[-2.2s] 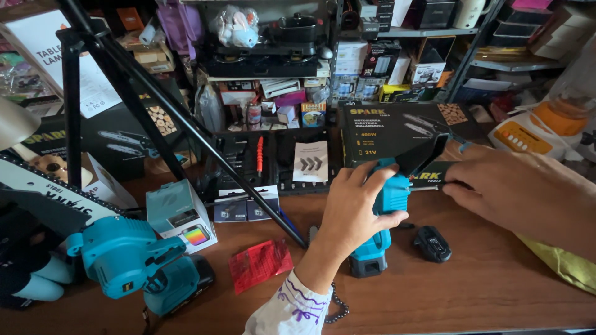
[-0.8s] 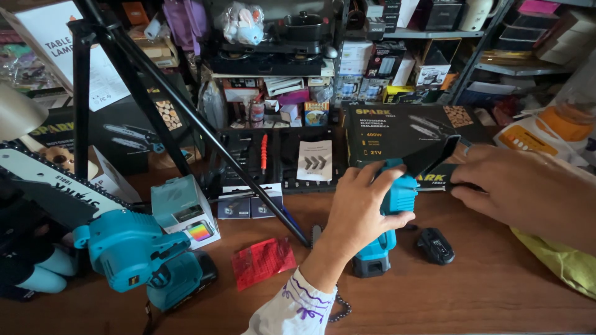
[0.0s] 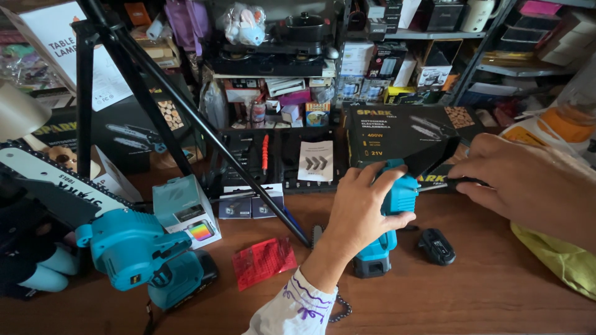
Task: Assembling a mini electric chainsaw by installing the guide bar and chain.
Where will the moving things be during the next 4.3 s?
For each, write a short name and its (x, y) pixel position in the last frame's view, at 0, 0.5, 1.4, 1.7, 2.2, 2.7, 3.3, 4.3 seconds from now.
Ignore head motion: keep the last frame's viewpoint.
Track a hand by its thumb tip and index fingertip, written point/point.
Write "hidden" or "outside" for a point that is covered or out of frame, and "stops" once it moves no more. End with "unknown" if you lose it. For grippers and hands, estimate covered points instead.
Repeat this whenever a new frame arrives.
black-handled screwdriver: (454, 182) (453, 182) (452, 184) (451, 186) (442, 188) (442, 190) (446, 191) (434, 189)
right hand: (464, 188)/(454, 178) (462, 188)/(455, 182) (461, 190)/(450, 180) (462, 192)/(448, 183) (447, 186)/(478, 198) (446, 197)/(479, 197) (453, 205)/(489, 200) (468, 187)/(465, 199)

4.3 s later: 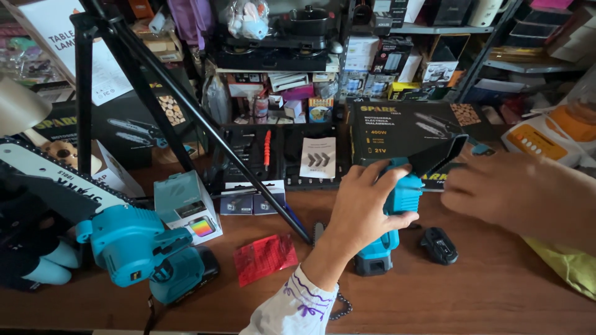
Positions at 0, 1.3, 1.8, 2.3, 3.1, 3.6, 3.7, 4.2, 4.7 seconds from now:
right hand: (475, 190)/(471, 202) (471, 191)/(474, 203) (472, 192)/(470, 206) (466, 189)/(490, 203) (473, 189)/(468, 197) (461, 193)/(473, 198) (474, 192)/(494, 206) (479, 190)/(468, 192) (469, 181)/(465, 193)

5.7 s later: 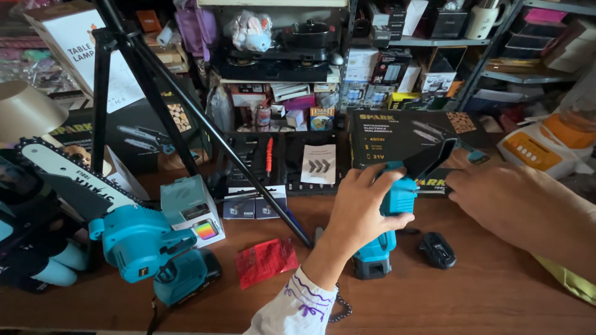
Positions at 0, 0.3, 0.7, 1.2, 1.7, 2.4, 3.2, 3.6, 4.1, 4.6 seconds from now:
black-handled screwdriver: (446, 191) (443, 192) (432, 195) (448, 196) (441, 198) (448, 192) (451, 190) (450, 190) (449, 191) (447, 193)
right hand: (478, 184)/(482, 205) (486, 195)/(477, 208) (476, 200)/(457, 201) (452, 205)/(467, 205) (475, 197)/(482, 215) (459, 203)/(448, 187) (462, 197)/(455, 187) (461, 196)/(455, 187) (456, 199)/(458, 194) (459, 202)/(469, 201)

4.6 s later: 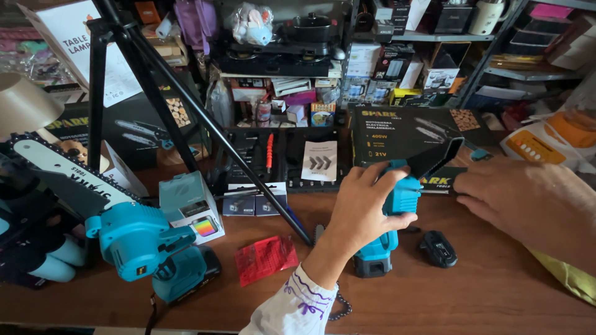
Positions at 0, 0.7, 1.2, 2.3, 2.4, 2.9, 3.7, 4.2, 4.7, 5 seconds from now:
black-handled screwdriver: (451, 192) (435, 191) (449, 185) (442, 189) (441, 190) (442, 189) (441, 190) (437, 190) (441, 187) (453, 187)
right hand: (463, 200)/(473, 199) (469, 186)/(468, 200) (486, 195)/(457, 198) (475, 197)/(458, 185) (482, 196)/(455, 183) (480, 196)/(457, 191) (473, 199)/(456, 198) (474, 191)/(458, 190) (466, 200)/(451, 179) (456, 195)/(469, 194)

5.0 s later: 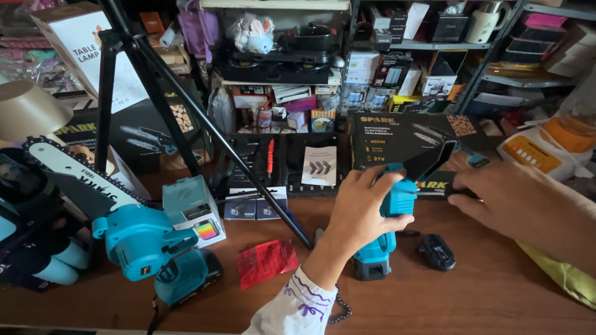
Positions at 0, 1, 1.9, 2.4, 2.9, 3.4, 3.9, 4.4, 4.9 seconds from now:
teal mini chainsaw body with black guard: (392, 207) (393, 207) (392, 206) (393, 206) (392, 206) (392, 206) (382, 210) (372, 198) (368, 201)
black-handled screwdriver: (451, 192) (442, 194) (446, 191) (446, 194) (438, 197) (429, 195) (470, 169) (418, 217) (406, 215)
left hand: (409, 215)/(402, 176) (410, 218)/(403, 176) (408, 216)/(402, 176) (407, 216)/(400, 176) (406, 217)/(400, 174) (408, 215)/(400, 175) (393, 224)/(400, 180) (371, 214)/(382, 170) (365, 211)/(375, 169)
right hand: (453, 199)/(467, 199) (481, 199)/(474, 207) (465, 201)/(441, 187) (442, 201)/(453, 199) (449, 207)/(466, 204) (461, 196)/(461, 210) (473, 184)/(467, 158) (395, 205)/(399, 197) (382, 200)/(385, 194)

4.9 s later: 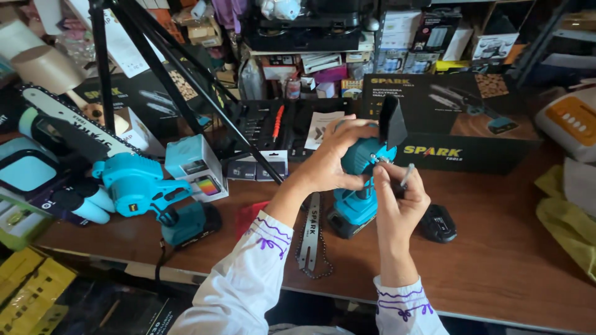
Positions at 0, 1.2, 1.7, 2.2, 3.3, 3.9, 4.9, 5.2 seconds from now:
black-handled screwdriver: (402, 185) (407, 192) (382, 197) (404, 192) (371, 221) (433, 223) (441, 223) (439, 223)
left hand: (363, 181)/(375, 134) (366, 180)/(374, 134) (363, 179)/(371, 133) (366, 180)/(372, 132) (357, 205)/(364, 198) (376, 164)/(355, 133) (373, 164)/(373, 133) (373, 164)/(372, 134)
right hand: (376, 167)/(380, 161) (381, 174)/(387, 171) (379, 170)/(372, 160) (396, 193)/(401, 186) (380, 236)/(378, 217) (452, 228)/(456, 234) (459, 229)/(461, 235) (459, 229)/(461, 235)

